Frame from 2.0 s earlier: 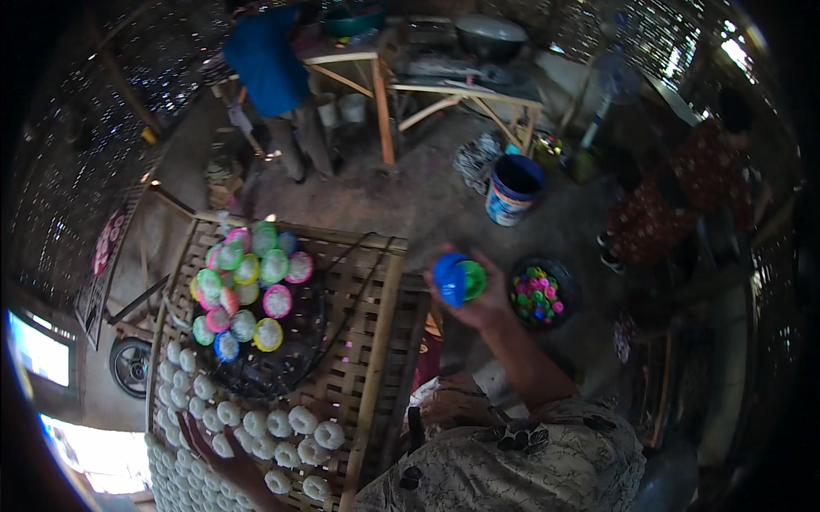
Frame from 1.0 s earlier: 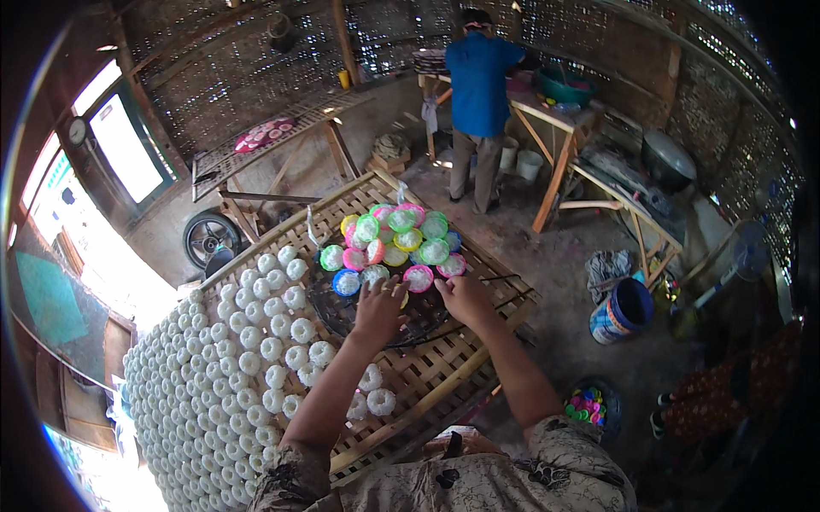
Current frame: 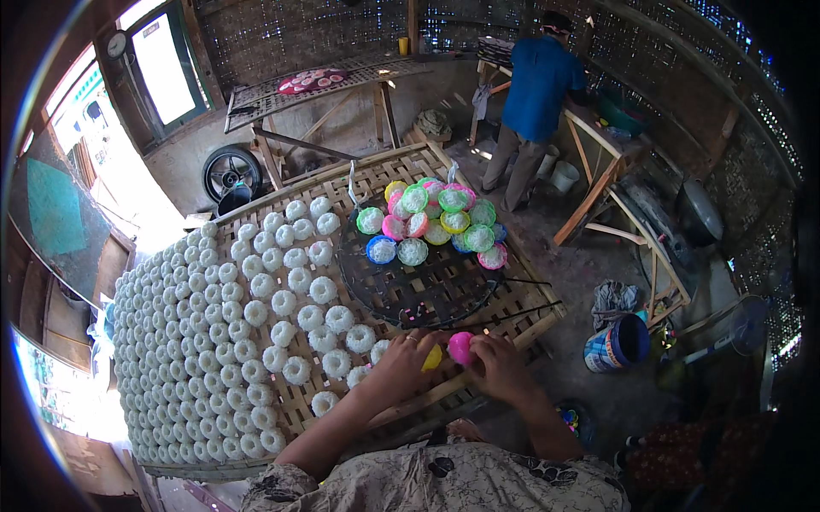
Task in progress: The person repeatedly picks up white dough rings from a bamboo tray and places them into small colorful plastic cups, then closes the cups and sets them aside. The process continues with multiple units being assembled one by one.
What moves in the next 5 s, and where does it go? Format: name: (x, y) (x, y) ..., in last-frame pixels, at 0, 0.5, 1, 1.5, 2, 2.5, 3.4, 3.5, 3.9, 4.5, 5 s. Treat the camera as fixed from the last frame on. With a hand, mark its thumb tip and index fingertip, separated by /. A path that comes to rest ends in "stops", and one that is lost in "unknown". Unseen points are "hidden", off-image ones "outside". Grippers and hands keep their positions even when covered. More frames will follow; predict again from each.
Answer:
yellow plastic cup: (432, 357) (503, 363) (581, 439) hidden hidden hidden hidden hidden hidden hidden hidden
pink plastic cup: (463, 347) (489, 347) (575, 435) hidden hidden hidden hidden hidden hidden hidden hidden
pink plastic cup: (492, 256) (492, 256) (492, 256) (492, 256) (483, 258) (382, 329) (303, 427) (294, 404) (284, 399) (235, 402) (316, 386)
green plastic cup: (479, 238) (479, 238) (479, 238) (452, 246) (287, 281) (269, 399) (241, 427) (233, 425) (280, 418) (293, 405) (304, 393)
blue plastic cup: hidden hidden hidden (372, 283) (372, 283) (372, 283) (372, 283) (372, 283) (347, 316) (306, 370) (294, 367)
left hand: (436, 371)/(438, 333) (485, 355)/(498, 321) (458, 262)/(490, 234) (446, 267)/(454, 233) (297, 291)/(282, 275) (282, 399)/(259, 392) (257, 423)/(229, 415) (243, 422)/(228, 405) (252, 400)/(275, 377) (212, 408)/(232, 385) (326, 406)/(277, 374)
right hand: (474, 358)/(480, 347) (519, 335)/(495, 329) (601, 439)/(594, 425) (568, 311)/(574, 299) (477, 270)/(484, 242) (388, 311)/(380, 305) (315, 435)/(305, 418) (302, 416)/(297, 394) (339, 314)/(328, 293) (314, 389)/(307, 357) (328, 339)/(309, 353)

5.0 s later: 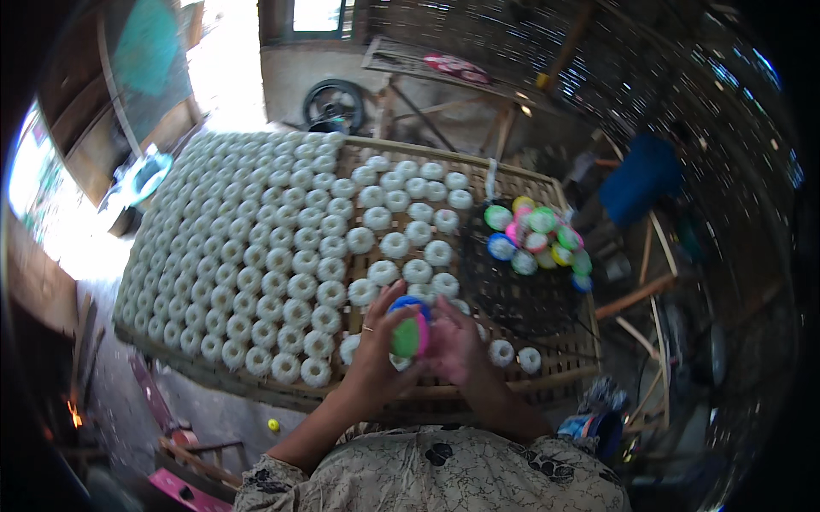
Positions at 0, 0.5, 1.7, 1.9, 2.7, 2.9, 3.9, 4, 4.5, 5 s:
round black woven tray: (523, 275) (523, 275) (523, 275) (524, 271) (569, 302) (581, 312) (608, 281) (616, 280) (630, 267) (620, 239)
pink plastic cup: (422, 335) (580, 420) hidden hidden hidden hidden hidden hidden hidden hidden
green plastic cup: (405, 338) (583, 412) hidden hidden hidden hidden hidden hidden hidden hidden
blue plastic cup: (410, 308) (591, 397) hidden hidden hidden hidden hidden hidden hidden hidden
blue plastic cup: (501, 247) (501, 247) (501, 247) (501, 247) (531, 284) (518, 293) (512, 283) stops
green plastic cup: (498, 218) (498, 218) (498, 218) (498, 218) (512, 262) (520, 273) (477, 241) stops
green plastic cup: hidden hidden hidden hidden hidden hidden (547, 276) (538, 301) stops
left hand: (423, 358)/(403, 308) (416, 330)/(413, 282) (395, 321)/(401, 300) (356, 328)/(359, 311) (358, 326)/(360, 311) (353, 328)/(356, 313) (315, 322)/(316, 307) (318, 320)/(319, 306) (310, 317)/(312, 303) (345, 318)/(345, 306)
right hand: (445, 298)/(413, 302) (599, 415)/(590, 392) (554, 327)/(548, 333) (563, 313)/(559, 312) (640, 322)/(639, 313) (657, 316)/(655, 307) (677, 250)/(676, 242) (681, 245)/(685, 236) (697, 234)/(693, 237) (691, 229)/(691, 229)

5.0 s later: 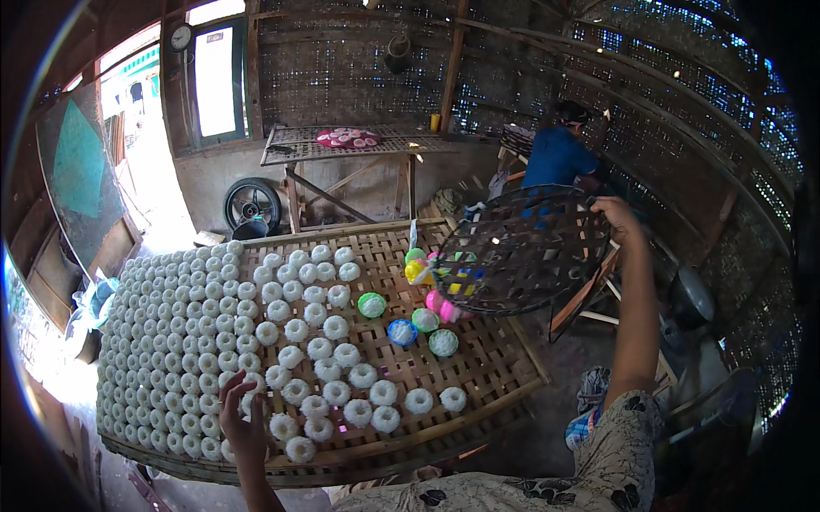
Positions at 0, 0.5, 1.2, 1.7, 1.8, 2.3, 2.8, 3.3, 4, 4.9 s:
round black woven tray: (523, 250) (474, 200) (566, 308) (609, 415) (637, 399) (621, 413) stops
blue plastic cup: (402, 333) (402, 333) (402, 333) (402, 333) (402, 333) (402, 333) (409, 331) (398, 336) (392, 312) (389, 358)
orange-red plastic cup: hidden (471, 326) (471, 326) (471, 326) (471, 326) (471, 326) (466, 322) (483, 348) (502, 340) (401, 331)
yellow plastic cup: hidden (498, 332) (498, 332) (498, 332) (498, 332) (498, 332) (498, 332) (498, 332) hidden (391, 334)
pink plastic cup: hidden (450, 311) (450, 311) (450, 311) (450, 311) (450, 311) (450, 311) (450, 311) (450, 311) (387, 339)
left hand: (257, 399)/(253, 389) (297, 422)/(290, 412) (335, 402)/(326, 387) (452, 323)/(447, 308) (449, 322)/(441, 308) (346, 373)/(340, 358) (408, 350)/(402, 334) (383, 328)/(374, 333) (395, 330)/(382, 305) (357, 344)/(392, 342)
right hand: (592, 206)/(591, 206) (548, 200)/(544, 198) (587, 349)/(588, 346) (607, 438)/(609, 440) (634, 422)/(631, 428) (577, 399)/(576, 401) (461, 328)/(466, 311) (476, 357)/(480, 335) (498, 333)/(506, 326) (397, 345)/(385, 312)

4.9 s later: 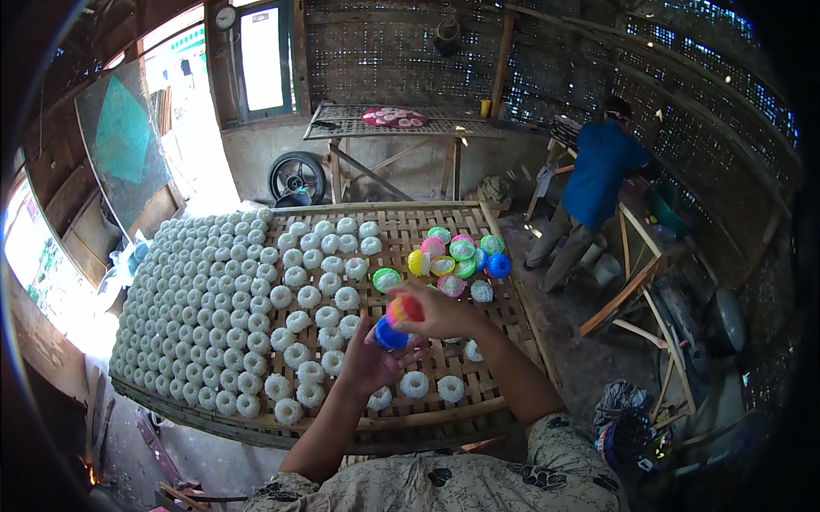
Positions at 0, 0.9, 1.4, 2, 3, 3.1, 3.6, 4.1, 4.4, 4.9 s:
blue plastic cup: (391, 334) (349, 326) hidden hidden hidden hidden hidden hidden hidden (377, 307)
orange-red plastic cup: (407, 308) (352, 305) (356, 303) (352, 295) (350, 297) (347, 297) (350, 302) (373, 294) (361, 297) (403, 315)
green plastic cup: (386, 280) (369, 257) (357, 325) (367, 322) (360, 330) (358, 330) hidden hidden hidden hidden
yellow plastic cup: (419, 262) (415, 261) (412, 260) (364, 299) (358, 315) (356, 315) (368, 321) (381, 321) (391, 320) (411, 320)
green plastic cup: (433, 301) (433, 301) (433, 301) (433, 301) (407, 300) (405, 288) (366, 301) (374, 316) (366, 319) (418, 323)
green plastic cup: (452, 329) (452, 329) (452, 329) (452, 329) (452, 329) (452, 329) (452, 329) (449, 331) (432, 321) (424, 327)
left hand: (362, 315)/(398, 319) (326, 297)/(353, 299) (330, 301)/(362, 299) (340, 293)/(365, 285) (328, 294)/(355, 289) (327, 294)/(355, 289) (341, 293)/(368, 285) (350, 292)/(377, 289) (339, 297)/(369, 294) (408, 316)/(365, 294)
right hand: (402, 322)/(396, 288) (364, 260)/(377, 249) (413, 275)/(409, 257) (366, 275)/(365, 279) (409, 312)/(405, 287) (404, 300)/(404, 275) (381, 324)/(380, 289) (447, 338)/(439, 311) (428, 331)/(439, 307) (446, 311)/(426, 305)

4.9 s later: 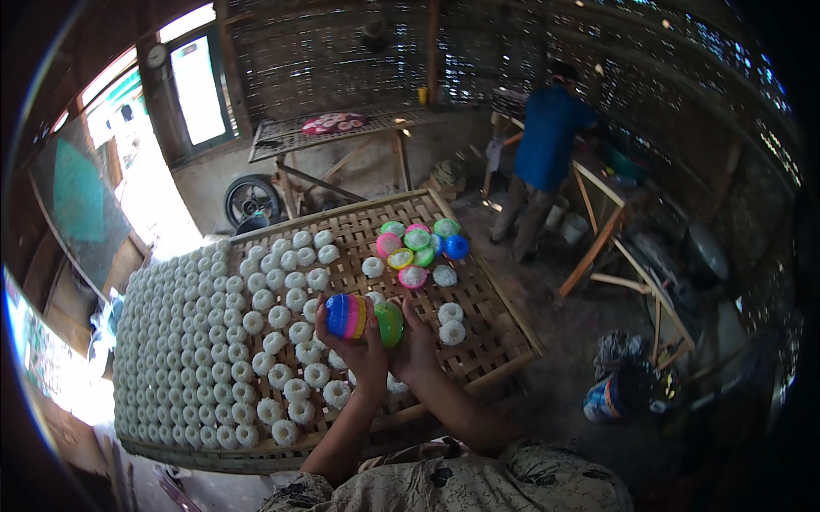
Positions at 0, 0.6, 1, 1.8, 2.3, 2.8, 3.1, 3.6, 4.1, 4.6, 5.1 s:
blue plastic cup: (338, 315) (512, 364) (548, 445) hidden hidden hidden hidden hidden hidden hidden hidden
orange-red plastic cup: (363, 317) (517, 347) (554, 433) hidden hidden hidden hidden hidden hidden hidden hidden
pink plastic cup: (352, 316) (517, 353) (552, 437) hidden hidden hidden hidden hidden hidden hidden hidden
green plastic cup: (388, 324) (521, 334) (564, 420) hidden hidden hidden hidden hidden hidden hidden hidden
pink plastic cup: (413, 276) (413, 276) (413, 276) (413, 276) (413, 276) (402, 270) (408, 289) (487, 266) stops
blue plastic cup: (456, 247) (456, 247) (456, 247) (456, 247) (456, 247) (456, 247) (456, 247) (456, 246) (481, 244) (476, 262) (474, 240)
yellow plastic cup: (401, 259) (401, 259) (401, 259) (401, 259) (401, 259) (401, 259) (401, 259) (401, 259) (369, 260) (355, 246) (394, 289)
pink plastic cup: hidden hidden hidden hidden hidden hidden hidden hidden (455, 257) (454, 263) (462, 242)
left hand: (370, 317)/(324, 305) (507, 384)/(528, 352) (508, 409)/(539, 379) (406, 336)/(406, 314) (357, 368)/(360, 345) (303, 383)/(299, 366) (344, 311)/(342, 300) (387, 260)/(376, 261) (364, 263)/(358, 263) (348, 248)/(345, 243) (399, 269)/(390, 269)
right hand: (408, 304)/(388, 302) (534, 342)/(506, 333) (573, 432)/(558, 416) (551, 480)/(540, 486) (497, 320)/(498, 313) (405, 287)/(399, 274) (411, 298)/(411, 269) (452, 250)/(460, 234) (470, 248)/(469, 237) (455, 258)/(457, 258) (458, 260)/(469, 241)

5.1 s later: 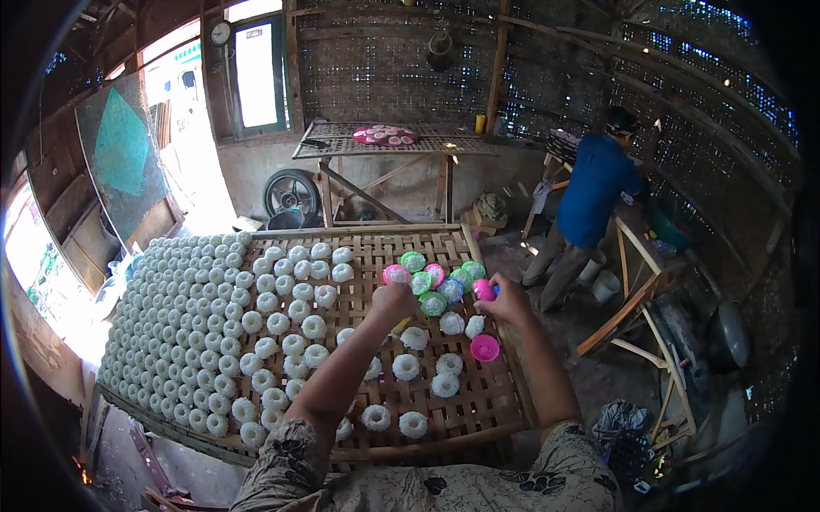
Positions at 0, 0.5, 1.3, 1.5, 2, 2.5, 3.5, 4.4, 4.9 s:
pink plastic cup: (484, 348) (488, 348) (533, 341) (528, 348) (532, 373) (563, 477) outside hidden hidden
blue plastic cup: (495, 291) (499, 337) (513, 353) (488, 360) (462, 382) (480, 374) outside hidden hidden
yellow plastic cup: (402, 321) (403, 316) (429, 347) (438, 358) (456, 366) (474, 386) outside hidden hidden
pink plastic cup: (483, 289) (487, 338) (517, 330) (495, 337) (475, 354) (522, 444) outside hidden hidden
green plastic cup: (433, 303) (433, 303) (420, 285) (474, 341) (472, 368) (492, 365) hidden hidden hidden
left hand: (412, 302)/(404, 299) (421, 304)/(406, 295) (427, 300)/(422, 277) (473, 340)/(478, 322) (485, 338)/(486, 331) (511, 355)/(511, 349) (336, 242)/(349, 243) (356, 293)/(360, 283) (375, 286)/(371, 281)
right hand: (475, 306)/(491, 288) (481, 350)/(497, 326) (526, 330)/(509, 325) (520, 331)/(490, 329) (498, 352)/(466, 347) (508, 364)/(484, 352) outside (570, 346)/(572, 338) (461, 279)/(469, 271)

